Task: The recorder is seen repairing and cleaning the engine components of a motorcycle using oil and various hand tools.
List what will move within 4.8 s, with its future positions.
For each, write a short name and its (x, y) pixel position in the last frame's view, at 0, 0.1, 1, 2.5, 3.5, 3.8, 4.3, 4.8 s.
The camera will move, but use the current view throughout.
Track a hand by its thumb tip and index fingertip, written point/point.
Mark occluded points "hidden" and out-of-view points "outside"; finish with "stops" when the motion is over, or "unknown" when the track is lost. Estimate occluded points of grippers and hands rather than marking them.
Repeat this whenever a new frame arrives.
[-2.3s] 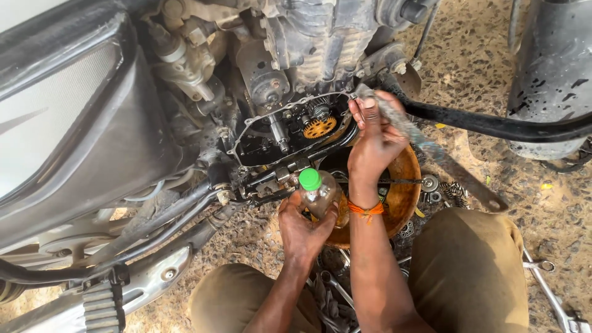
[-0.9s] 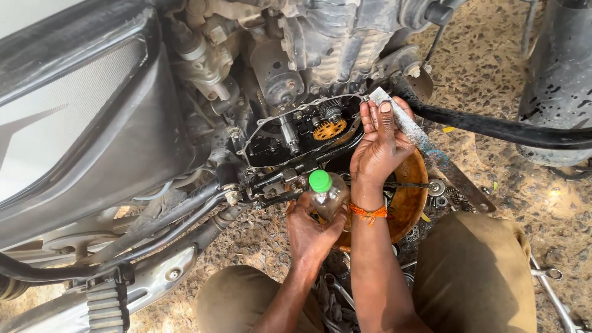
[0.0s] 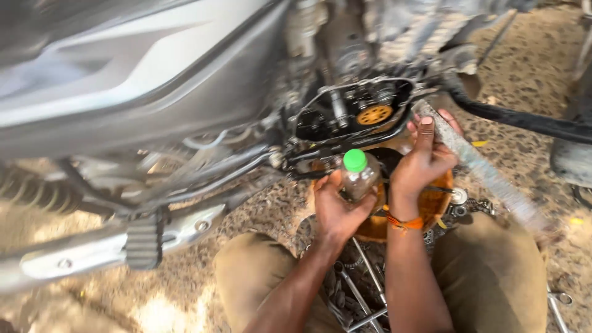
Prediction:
clear plastic bottle with green cap: (362, 180) (352, 183) (255, 199) (284, 193) (287, 192) (285, 192) (284, 189) (299, 190)
flat metal hacksaw blade: (483, 170) (483, 165) (428, 152) (423, 170) (445, 161) (436, 157) (448, 144) (446, 152)
left hand: (367, 194)/(352, 173) (362, 194)/(346, 172) (271, 212)/(250, 187) (298, 205)/(281, 186) (301, 205)/(283, 183) (299, 207)/(283, 183) (301, 204)/(281, 181) (313, 205)/(295, 180)
right hand: (432, 121)/(441, 113) (417, 119)/(427, 113) (381, 99)/(387, 91) (385, 103)/(388, 102) (380, 105)/(385, 102) (381, 102)/(385, 98) (389, 98)/(394, 92) (380, 106)/(389, 98)

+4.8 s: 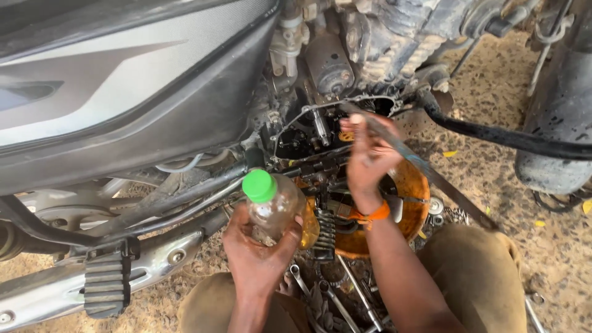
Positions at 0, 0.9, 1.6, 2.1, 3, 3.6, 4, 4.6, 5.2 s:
clear plastic bottle with green cap: (279, 209) (303, 208) (300, 208) (297, 208) (274, 205) (208, 218) (194, 222) (202, 223) (204, 222)
flat metal hacksaw blade: (420, 165) (419, 172) (434, 167) (422, 170) (379, 160) (321, 166) (331, 165) (335, 174) (331, 171)
left hand: (294, 224)/(275, 198) (312, 220)/(300, 197) (311, 219)/(298, 199) (310, 220)/(295, 198) (289, 217)/(271, 198) (227, 232)/(206, 211) (213, 241)/(195, 234) (220, 240)/(199, 238) (222, 239)/(202, 227)
right hand: (356, 121)/(364, 114) (374, 119)/(378, 115) (376, 117)/(381, 114) (373, 117)/(378, 113) (328, 126)/(333, 120) (292, 134)/(292, 129) (284, 141)/(286, 139) stops

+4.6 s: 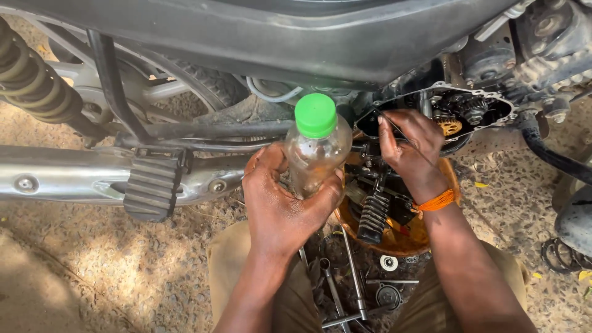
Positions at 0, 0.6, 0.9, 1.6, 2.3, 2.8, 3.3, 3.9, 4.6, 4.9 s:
clear plastic bottle with green cap: (318, 150) (319, 150) (319, 153) (319, 155) (315, 153) (317, 150) (309, 148) (308, 144) (309, 148) (312, 145)
flat metal hacksaw blade: (431, 165) (425, 161) (429, 157) (429, 160) (457, 168) (415, 166) (398, 185) (394, 176) (398, 190) (395, 188)
left hand: (330, 175)/(307, 165) (332, 175)/(313, 155) (330, 175)/(311, 156) (332, 176)/(313, 158) (326, 175)/(307, 157) (329, 172)/(308, 157) (321, 172)/(304, 160) (321, 167)/(303, 154) (323, 166)/(307, 149) (327, 165)/(310, 151)
right hand: (388, 114)/(391, 111) (392, 113)/(391, 115) (389, 114)/(389, 116) (390, 113)/(390, 117) (383, 116)/(383, 117) (376, 127)/(376, 122) (366, 132)/(364, 130) (364, 134)/(365, 128) (362, 138)/(365, 135) (358, 136)/(360, 134)

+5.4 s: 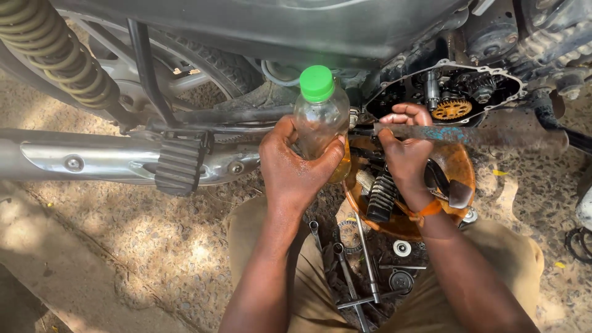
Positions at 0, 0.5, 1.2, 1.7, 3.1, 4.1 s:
clear plastic bottle with green cap: (323, 122) (317, 122) (317, 122) (334, 132) (322, 129) (321, 139)
flat metal hacksaw blade: (467, 135) (415, 118) (403, 114) (411, 132) (396, 160) (401, 114)
left hand: (337, 138)/(319, 127) (330, 134)/(316, 125) (332, 136)/(319, 117) (340, 154)/(334, 125) (333, 150)/(326, 130) (332, 158)/(325, 133)
right hand: (382, 126)/(394, 113) (384, 117)/(382, 128) (377, 103)/(372, 113) (382, 123)/(380, 128) (406, 164)/(398, 140) (389, 120)/(408, 101)

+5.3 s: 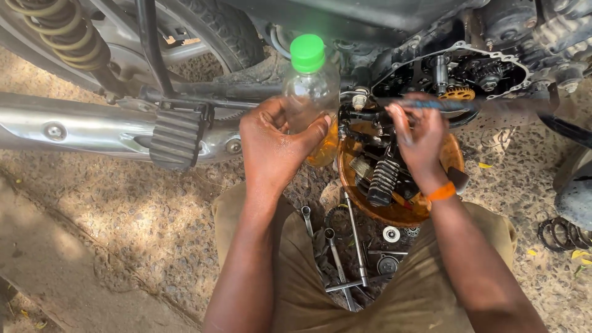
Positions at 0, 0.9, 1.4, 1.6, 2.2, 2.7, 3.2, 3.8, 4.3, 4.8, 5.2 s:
clear plastic bottle with green cap: (312, 98) (315, 95) (316, 94) (320, 99) (320, 101) (324, 100) (321, 100) (318, 98) (317, 99) (323, 97) (325, 104)
flat metal hacksaw blade: (453, 105) (411, 139) (407, 130) (425, 146) (405, 156) (403, 162) (417, 158) (409, 150) (412, 157) (373, 168) (344, 158)
left hand: (325, 120)/(314, 105) (325, 121)/(315, 100) (325, 122)/(316, 100) (326, 127)/(318, 105) (324, 127)/(317, 111) (330, 127)/(319, 105) (328, 129)/(316, 110) (324, 127)/(314, 108) (320, 129)/(313, 111) (328, 124)/(319, 109) (335, 123)/(327, 107)
right hand: (397, 110)/(404, 103) (377, 99)/(379, 94) (380, 94)/(383, 93) (378, 95)/(376, 85) (369, 104)/(371, 97) (372, 102)/(374, 95) (375, 102)/(377, 97) (375, 110)/(372, 99) (382, 109)/(376, 95) (388, 126)/(373, 100) (361, 114)/(365, 106)

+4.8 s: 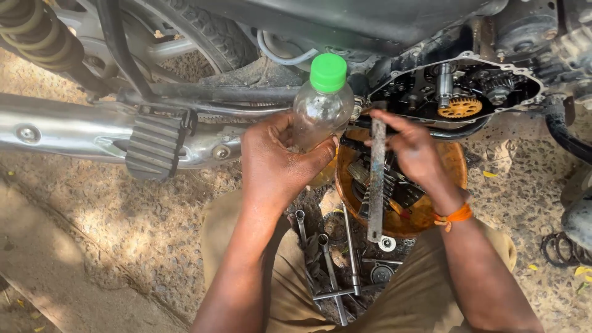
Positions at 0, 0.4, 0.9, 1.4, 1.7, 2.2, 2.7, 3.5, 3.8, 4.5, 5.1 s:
clear plastic bottle with green cap: (323, 113) (325, 120) (320, 127) (321, 126) (323, 125) (323, 124) (327, 127) (322, 127) (321, 124) (310, 111) (297, 107)
flat metal hacksaw blade: (376, 179) (346, 167) (373, 122) (370, 121) (369, 123) (374, 124) (374, 122) (368, 122) (368, 122) (360, 116) (408, 101)
left hand: (328, 142)/(319, 125) (335, 142)/(327, 124) (331, 147)/(320, 127) (332, 151)/(325, 127) (334, 151)/(327, 124) (335, 147)/(326, 120) (337, 151)/(328, 118) (331, 148)/(325, 117) (331, 148)/(326, 119) (322, 139)/(314, 117) (305, 136)/(301, 109)
right hand: (394, 136)/(378, 109) (365, 122)/(369, 114) (371, 112)/(384, 97) (366, 115)/(383, 97) (361, 115)/(378, 100) (368, 114)/(384, 101) (368, 111)/(381, 97) (365, 112)/(379, 97) (364, 112)/(378, 101) (351, 119)/(369, 97) (404, 111)/(417, 87)

